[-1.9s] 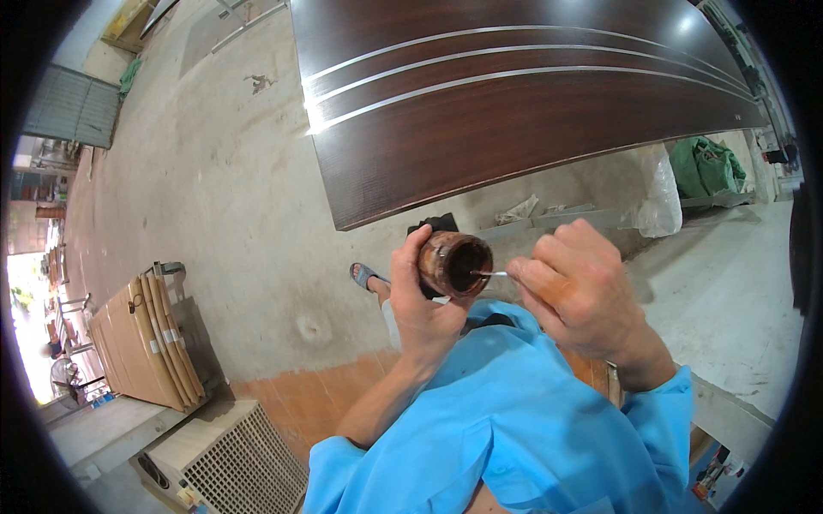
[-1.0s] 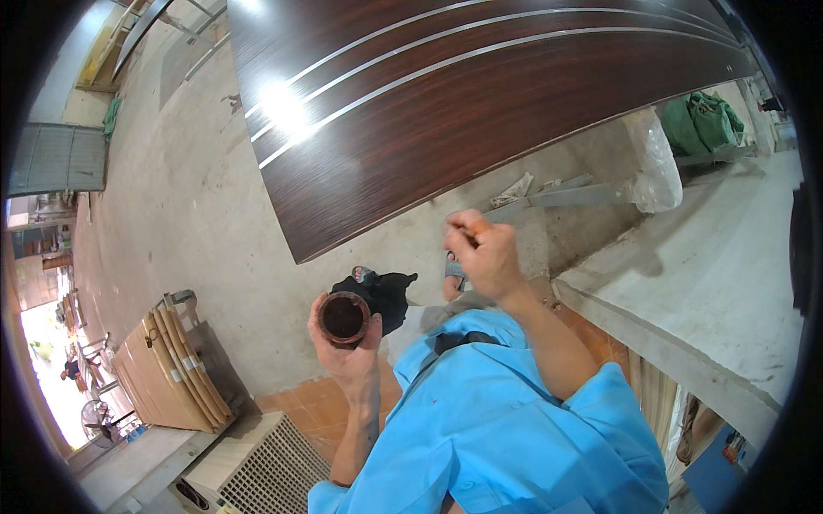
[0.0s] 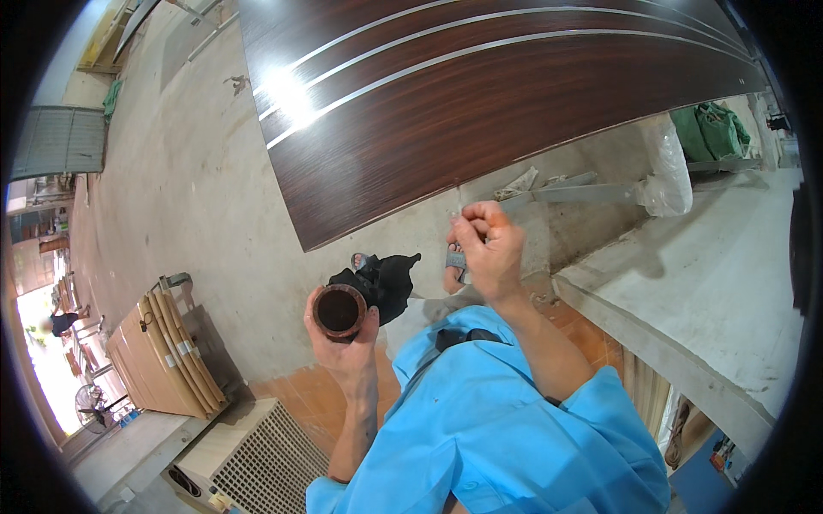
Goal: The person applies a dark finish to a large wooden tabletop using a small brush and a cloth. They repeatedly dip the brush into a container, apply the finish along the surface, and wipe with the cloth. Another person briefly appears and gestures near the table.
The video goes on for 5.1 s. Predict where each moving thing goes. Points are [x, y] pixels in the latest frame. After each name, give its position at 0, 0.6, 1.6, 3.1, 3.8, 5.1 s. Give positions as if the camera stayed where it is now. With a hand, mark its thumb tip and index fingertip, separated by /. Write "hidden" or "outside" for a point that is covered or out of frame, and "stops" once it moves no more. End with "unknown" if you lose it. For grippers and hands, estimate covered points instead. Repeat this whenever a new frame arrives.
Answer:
small jar of brown stain: [339, 312] [323, 314] [251, 315] [276, 311] [301, 307] [350, 305]
small thin brush: [460, 206] [399, 236] [353, 257] [409, 236] hidden [488, 208]
black cloth: [385, 281] [367, 283] [292, 292] [316, 286] [348, 279] [399, 263]
left hand: [374, 311]/[320, 290] [359, 311]/[310, 292] [282, 319]/[243, 292] [305, 316]/[267, 286] [334, 316]/[292, 277] [385, 321]/[339, 264]
right hand: [455, 219]/[458, 218] [404, 247]/[405, 245] [357, 265]/[362, 270] [409, 247]/[414, 247] [505, 207]/[504, 208] [500, 210]/[505, 210]

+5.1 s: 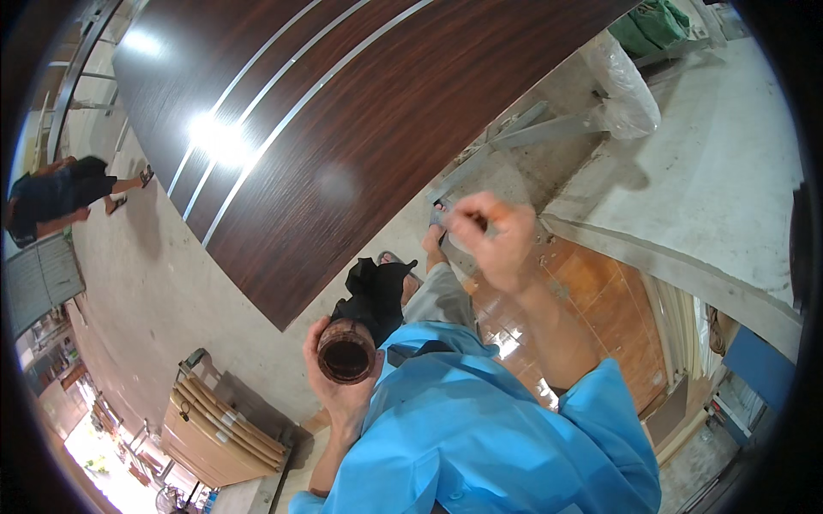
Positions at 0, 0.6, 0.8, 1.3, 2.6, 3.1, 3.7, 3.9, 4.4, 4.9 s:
small jar of brown stain: [346, 352] [321, 368] [311, 379] [298, 399] [348, 376] [312, 385] [296, 394] [292, 399] [324, 369] [327, 377]
small thin brush: [440, 212] [355, 288] [332, 309] [331, 297] [560, 134] [406, 240] [355, 362] [342, 395] [339, 413] [331, 399]
black cloth: [375, 293] [343, 314] [329, 331] [310, 356] [510, 159] [373, 262] [333, 363] [331, 388] [353, 395] [315, 396]
left hand: [384, 354]/[321, 317] [357, 366]/[297, 339] [345, 378]/[289, 354] [328, 397]/[277, 377] [386, 379]/[330, 342] [352, 386]/[293, 352] [330, 391]/[268, 368] [326, 396]/[266, 375] [356, 370]/[288, 349] [363, 377]/[288, 357]
right hand: [453, 210]/[459, 207] [383, 263]/[393, 260] [347, 310]/[357, 301] [331, 317]/[339, 312] [567, 135]/[558, 134] [409, 243]/[400, 250] [336, 398]/[337, 403] [350, 409]/[351, 411] [371, 415]/[356, 418] [356, 409]/[347, 404]

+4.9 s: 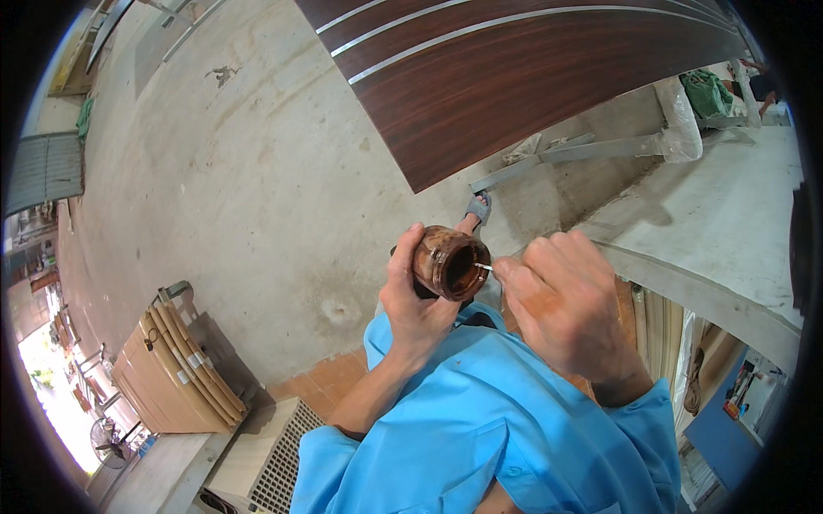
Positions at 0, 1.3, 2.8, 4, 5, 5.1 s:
small jar of brown stain: [450, 263] [502, 211] [584, 174] [584, 177] [558, 194] [556, 195]
small thin brush: [485, 267] [631, 116] [644, 105] [659, 93] [596, 127] [597, 126]
black cloth: [422, 288] [541, 220] [603, 181] [603, 186] [586, 202] [585, 202]
left hand: [482, 275]/[419, 223] [534, 224]/[475, 170] [608, 193]/[556, 134] [608, 197]/[557, 141] [587, 210]/[528, 152] [587, 210]/[523, 153]
right hand: [512, 282]/[512, 270] [635, 128]/[633, 123] [649, 113]/[649, 111] [657, 105]/[656, 106] [602, 136]/[604, 139] [605, 133]/[605, 137]

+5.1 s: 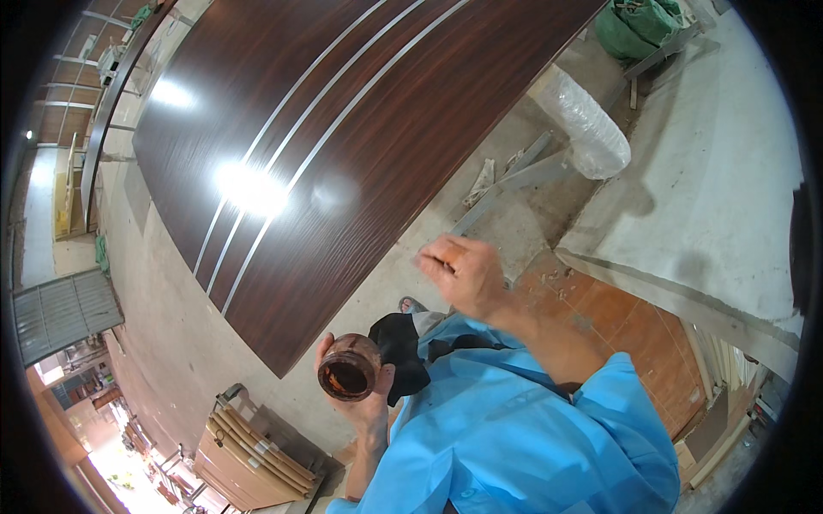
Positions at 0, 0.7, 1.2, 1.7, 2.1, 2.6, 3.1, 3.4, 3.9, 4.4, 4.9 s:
small jar of brown stain: [350, 369] [355, 359] [361, 354] [357, 356] [357, 354] [362, 342] [368, 331] [369, 325] [400, 282] [391, 331] [281, 410]
small thin brush: [410, 252] [482, 169] [446, 208] [415, 242] [459, 189] [493, 150] [524, 115] [422, 258] [455, 272] [530, 58] [316, 296]
black cloth: [400, 352] [403, 340] [410, 335] [409, 338] [408, 337] [415, 325] [423, 313] [425, 303] [464, 289] [507, 79] [310, 303]
left hand: [391, 367]/[322, 338] [395, 359]/[326, 329] [401, 352]/[331, 324] [397, 352]/[327, 326] [398, 351]/[328, 322] [406, 340]/[332, 311] [414, 329]/[337, 300] [417, 319]/[335, 290] [451, 276]/[364, 247] [441, 328]/[349, 293] [301, 401]/[264, 395]
right hand: [422, 256]/[430, 254] [480, 191]/[484, 182] [448, 224]/[447, 222] [430, 244]/[432, 246] [469, 196]/[469, 202] [448, 224]/[451, 224] [522, 130]/[520, 136] [434, 269]/[426, 259] [471, 297]/[455, 273] [520, 71]/[520, 53] [335, 317]/[326, 310]

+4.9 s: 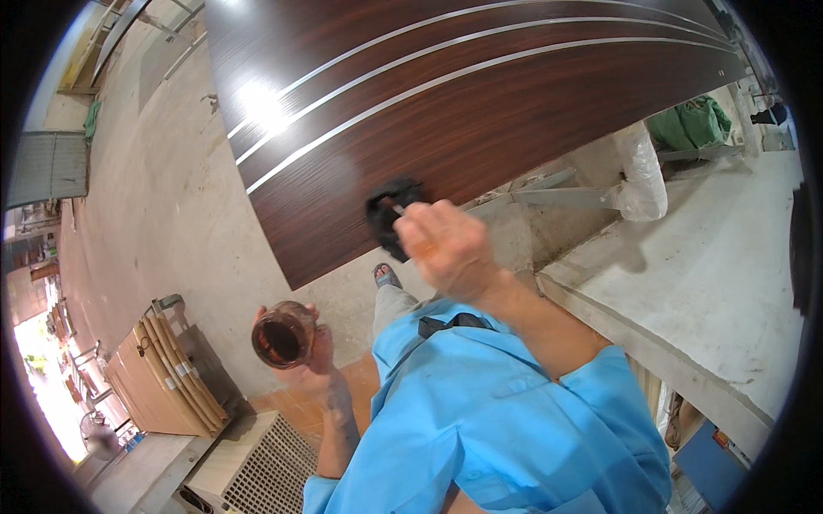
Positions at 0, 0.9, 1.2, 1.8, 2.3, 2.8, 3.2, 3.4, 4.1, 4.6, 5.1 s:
small jar of brown stain: [284, 335] [226, 367] [266, 350] [297, 355] [287, 343] [275, 342] [278, 340] [278, 339] [280, 334] [282, 332] [275, 339]
small thin brush: [400, 211] [266, 358] [294, 377] [299, 372] [324, 363] [378, 277] [372, 268] [382, 261] [379, 263] [391, 257] [321, 292]
black cloth: [390, 216] [277, 372] [312, 325] [264, 362] [307, 372] [308, 341] [316, 345] [312, 345] [317, 341] [324, 333] [311, 344]
left hand: [320, 330]/[264, 311] [243, 361]/[229, 351] [297, 352]/[243, 325] [328, 362]/[262, 329] [314, 348]/[256, 316] [304, 343]/[251, 317] [307, 343]/[256, 317] [308, 343]/[258, 316] [311, 338]/[261, 311] [313, 337]/[263, 309] [304, 342]/[256, 317]
right hand: [409, 241]/[408, 229] [283, 381]/[266, 370] [324, 382]/[308, 373] [323, 387]/[311, 379] [344, 373]/[340, 370] [380, 291]/[382, 284] [376, 281]/[378, 275] [384, 275]/[386, 270] [383, 276]/[387, 269] [392, 271]/[395, 266] [332, 304]/[336, 299]

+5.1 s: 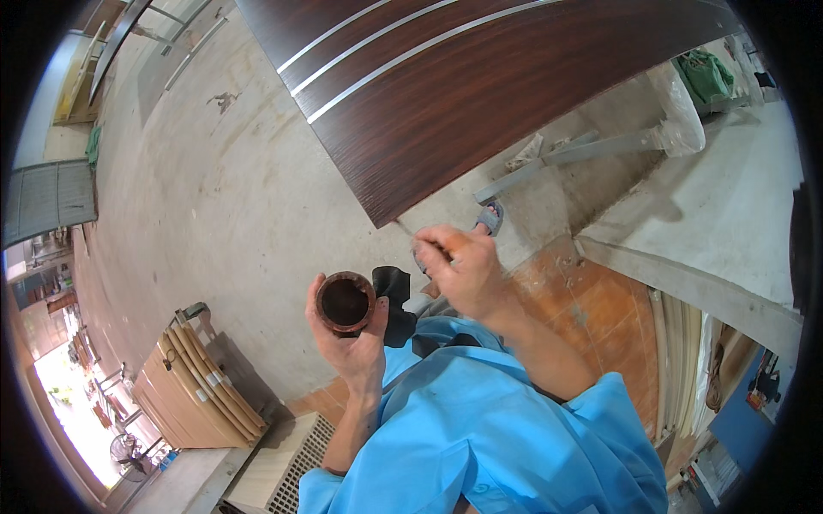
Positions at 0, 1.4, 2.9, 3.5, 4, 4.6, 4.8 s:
small jar of brown stain: [346, 302] [344, 309] [443, 256] [480, 241] [500, 224] [529, 211] hidden
small thin brush: [406, 231] [436, 217] [603, 115] [606, 109] [616, 107] [611, 111] [630, 97]
black cloth: [393, 302] [393, 309] [493, 254] [517, 228] [529, 207] [549, 188] hidden
left hand: [384, 301]/[318, 277] [383, 309]/[318, 286] [478, 269]/[419, 219] [511, 256]/[456, 199] [531, 241]/[476, 183] [556, 231]/[506, 168] unknown
right hand: [423, 244]/[425, 238] [445, 233]/[447, 227] [604, 127]/[600, 127] [610, 123]/[606, 121] [621, 119]/[617, 121] [622, 120]/[624, 122] [634, 106]/[634, 110]

